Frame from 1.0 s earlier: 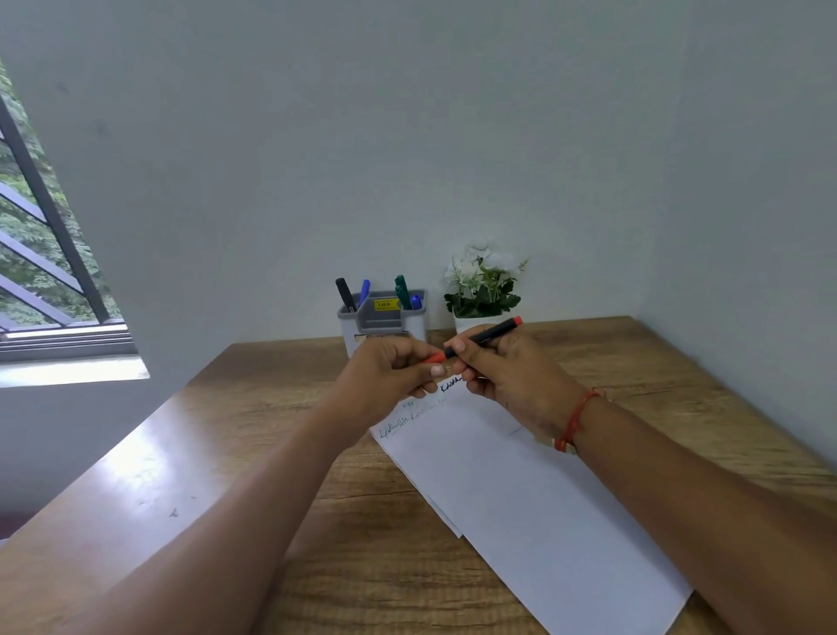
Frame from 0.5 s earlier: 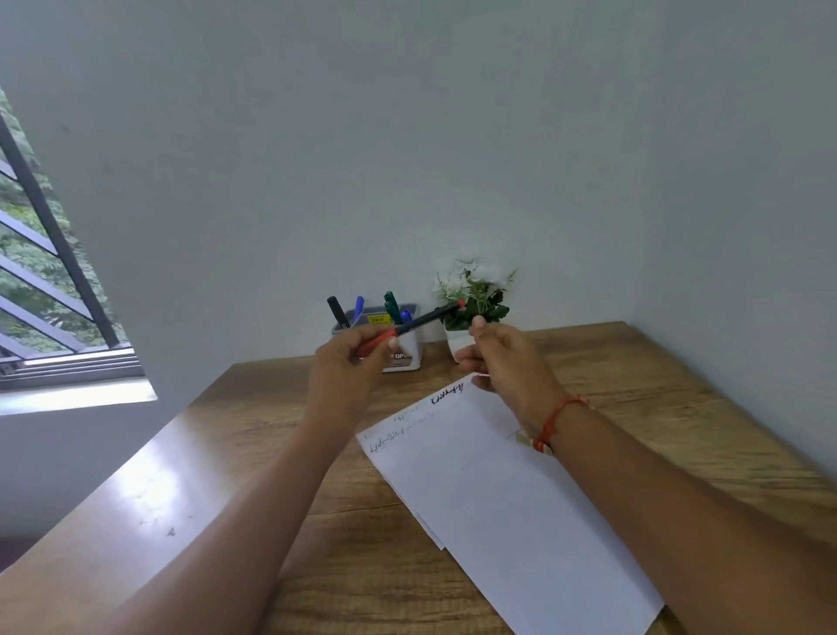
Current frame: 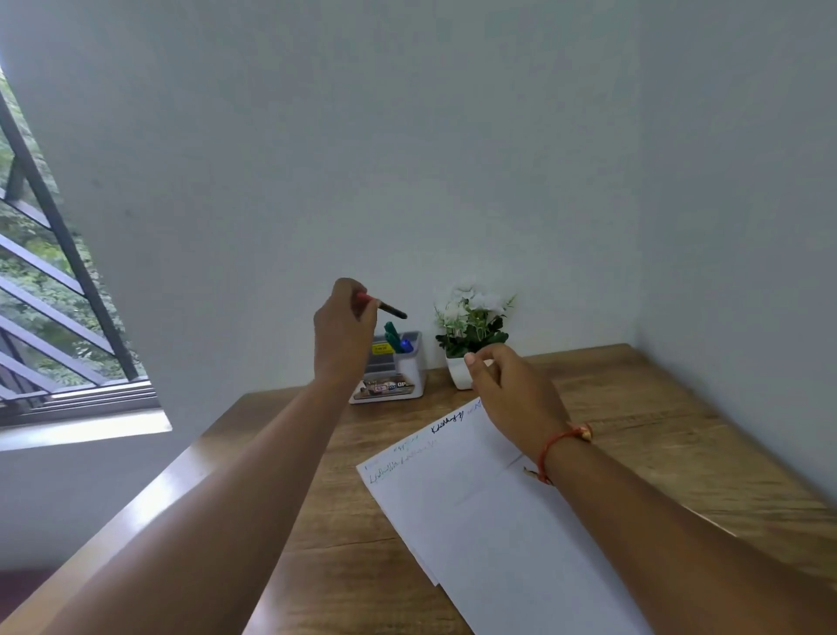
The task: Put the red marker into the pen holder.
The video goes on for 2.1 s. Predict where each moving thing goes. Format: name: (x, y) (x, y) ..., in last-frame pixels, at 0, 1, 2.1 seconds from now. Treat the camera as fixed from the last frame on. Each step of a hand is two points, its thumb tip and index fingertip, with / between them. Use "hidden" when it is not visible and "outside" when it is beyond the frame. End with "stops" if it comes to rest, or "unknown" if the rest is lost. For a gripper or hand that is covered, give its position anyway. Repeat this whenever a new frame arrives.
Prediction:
red marker with black barrel: (379, 305) (408, 341) (408, 341)
left hand: (372, 300)/(365, 294) (391, 384)/(386, 370) (389, 468)/(393, 452)
right hand: (471, 351)/(474, 358) (462, 387)/(481, 385) (480, 429)/(495, 406)

